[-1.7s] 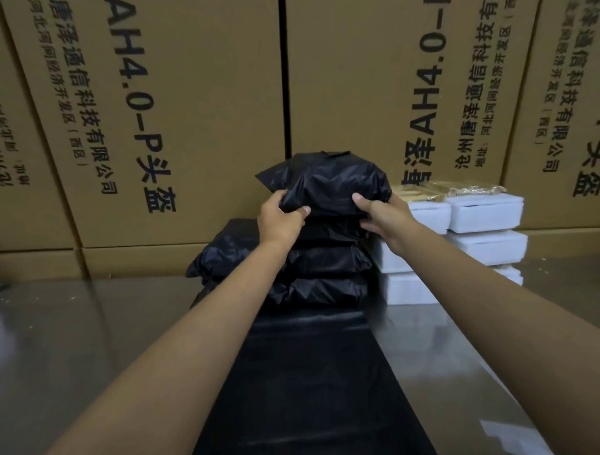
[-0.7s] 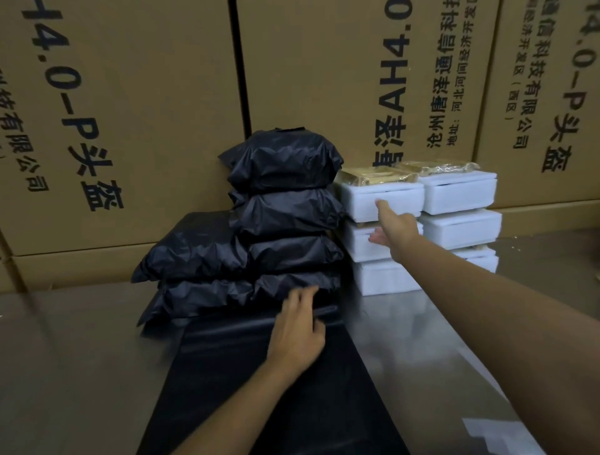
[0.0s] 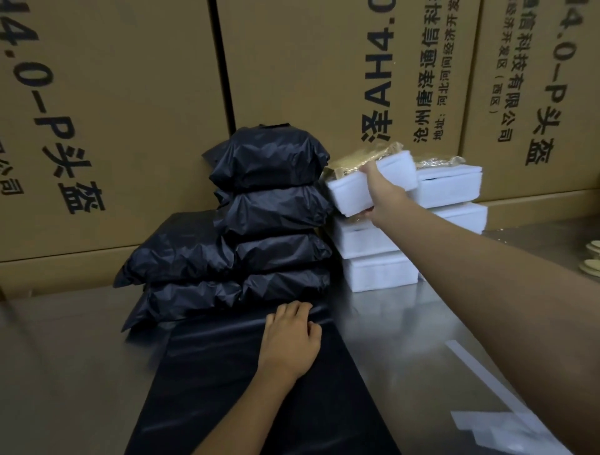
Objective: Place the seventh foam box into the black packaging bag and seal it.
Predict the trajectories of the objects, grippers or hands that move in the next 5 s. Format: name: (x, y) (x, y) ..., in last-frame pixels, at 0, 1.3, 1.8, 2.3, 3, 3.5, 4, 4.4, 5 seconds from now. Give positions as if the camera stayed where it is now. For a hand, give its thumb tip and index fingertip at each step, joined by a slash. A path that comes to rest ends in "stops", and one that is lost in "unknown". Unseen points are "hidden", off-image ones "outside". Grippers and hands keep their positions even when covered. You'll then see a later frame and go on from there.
white foam box with wooden frame: (370, 178) outside outside outside outside hidden hidden hidden outside
black packaging bag: (258, 389) (258, 389) (258, 389) (260, 406) (268, 403) (237, 375) (261, 346) (258, 338) (242, 361)
left hand: (313, 316)/(310, 298) outside outside outside outside outside outside outside outside
right hand: (360, 165)/(369, 189) outside/(404, 431) outside outside outside outside outside outside outside

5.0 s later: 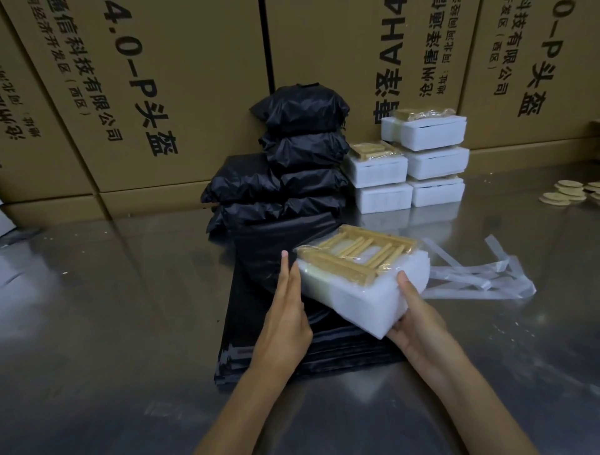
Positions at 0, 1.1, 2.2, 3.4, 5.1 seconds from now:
white foam box with wooden frame: (361, 276) (339, 294) (354, 299) (324, 270) hidden
black packaging bag: (281, 263) (331, 232) (344, 237) (306, 245) (332, 261)
left hand: (298, 310)/(293, 256) (300, 220)/(290, 226) (352, 234)/(345, 237) (272, 315)/(268, 295) (321, 303)/(310, 256)
right hand: (395, 275)/(380, 274) (368, 301)/(354, 296) (375, 292)/(360, 290) (333, 249)/(333, 263) (355, 273)/(346, 268)

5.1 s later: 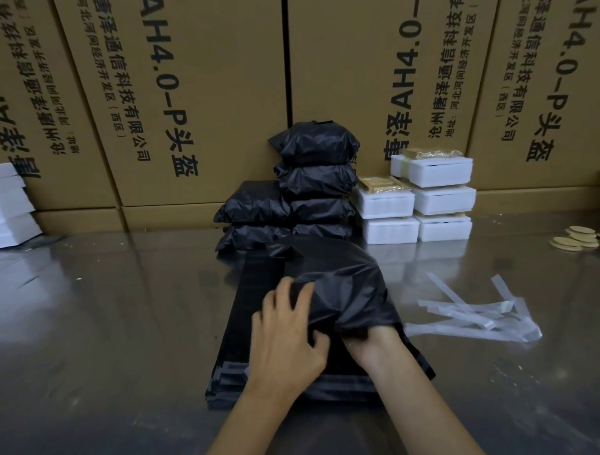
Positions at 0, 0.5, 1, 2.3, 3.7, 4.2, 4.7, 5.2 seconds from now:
black packaging bag: (333, 286) (328, 296) (323, 301) (322, 318) (318, 340) (313, 336) (318, 336) (324, 335)
left hand: (318, 326)/(311, 278) (270, 333)/(294, 314) (271, 336)/(292, 325) (325, 264)/(294, 248) (291, 346)/(282, 314) (240, 386)/(269, 352) (265, 317)/(263, 332) (242, 273)/(247, 283)
right hand: (355, 300)/(346, 294) (361, 307)/(351, 302) (351, 299)/(349, 297) (324, 260)/(347, 247) (346, 347)/(357, 305) (390, 412)/(367, 360) (403, 328)/(390, 332) (407, 288)/(401, 297)

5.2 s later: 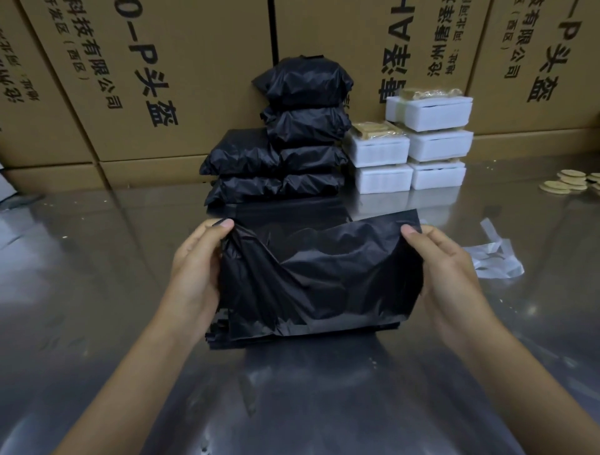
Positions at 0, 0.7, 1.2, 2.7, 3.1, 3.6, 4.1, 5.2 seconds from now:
black packaging bag: (317, 277) (312, 271) (320, 272) (307, 274) (305, 270) (308, 270) (312, 270) (321, 268)
translucent adhesive backing strip: hidden hidden hidden (240, 239) (266, 215) (269, 215) (299, 211) (388, 224)
left hand: (232, 219)/(237, 229) (255, 253)/(257, 268) (257, 253)/(254, 265) (240, 243)/(229, 229) (239, 243)/(235, 224) (240, 229)/(242, 235) (255, 256)/(252, 267) (340, 226)/(325, 216)
right hand: (400, 228)/(394, 237) (367, 248)/(368, 261) (357, 194)/(366, 177) (245, 235)/(242, 237) (272, 202)/(265, 203) (276, 200)/(268, 200) (313, 187)/(308, 191) (424, 218)/(418, 211)

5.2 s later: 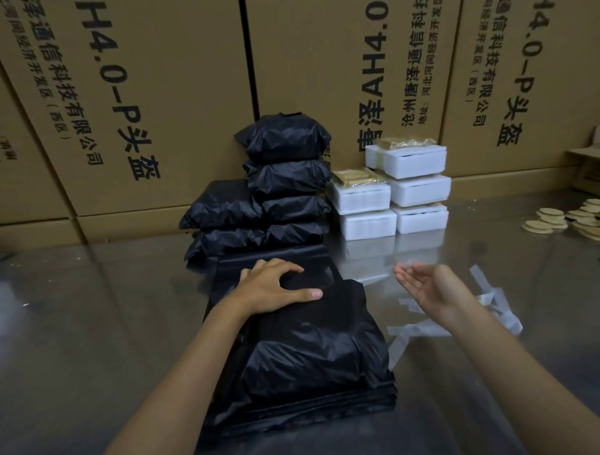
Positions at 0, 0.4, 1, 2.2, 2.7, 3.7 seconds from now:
black packaging bag: (305, 336) (309, 334) (304, 336) (296, 339) (289, 339) (219, 173)
translucent adhesive backing strip: (375, 279) (385, 292) (414, 306) hidden hidden hidden
left hand: (323, 290)/(308, 274) (367, 296)/(332, 266) (350, 318)/(342, 279) (283, 271)/(273, 265) (264, 297)/(264, 304) (210, 156)/(187, 165)
right hand: (411, 272)/(405, 263) (427, 291)/(427, 284) (462, 300)/(456, 297) (379, 307)/(390, 276) (331, 318)/(319, 320) (279, 262)/(274, 269)

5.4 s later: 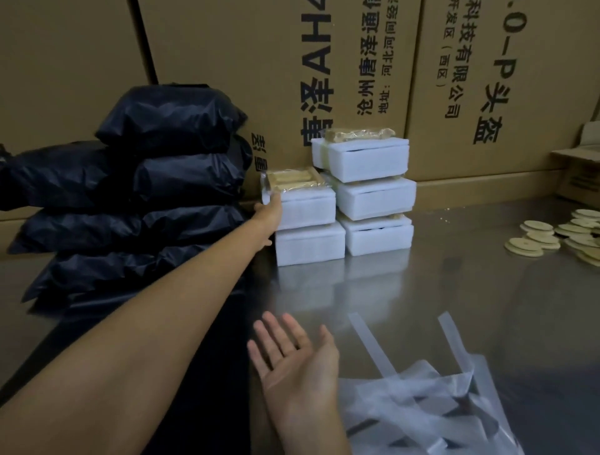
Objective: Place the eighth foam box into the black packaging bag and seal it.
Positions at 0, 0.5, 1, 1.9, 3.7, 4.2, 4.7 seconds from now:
white foam box with wooden frame: (300, 200) (305, 201) (292, 248) (232, 442) hidden hidden outside
black packaging bag: (178, 394) (178, 394) (178, 394) (186, 369) (185, 338) (140, 387) (162, 419)
left hand: (276, 190)/(262, 206) (304, 186)/(297, 198) (263, 234)/(267, 237) outside outside outside outside
right hand: (322, 324)/(282, 314) (317, 320)/(281, 312) (299, 267)/(285, 264) outside/(296, 402) unknown

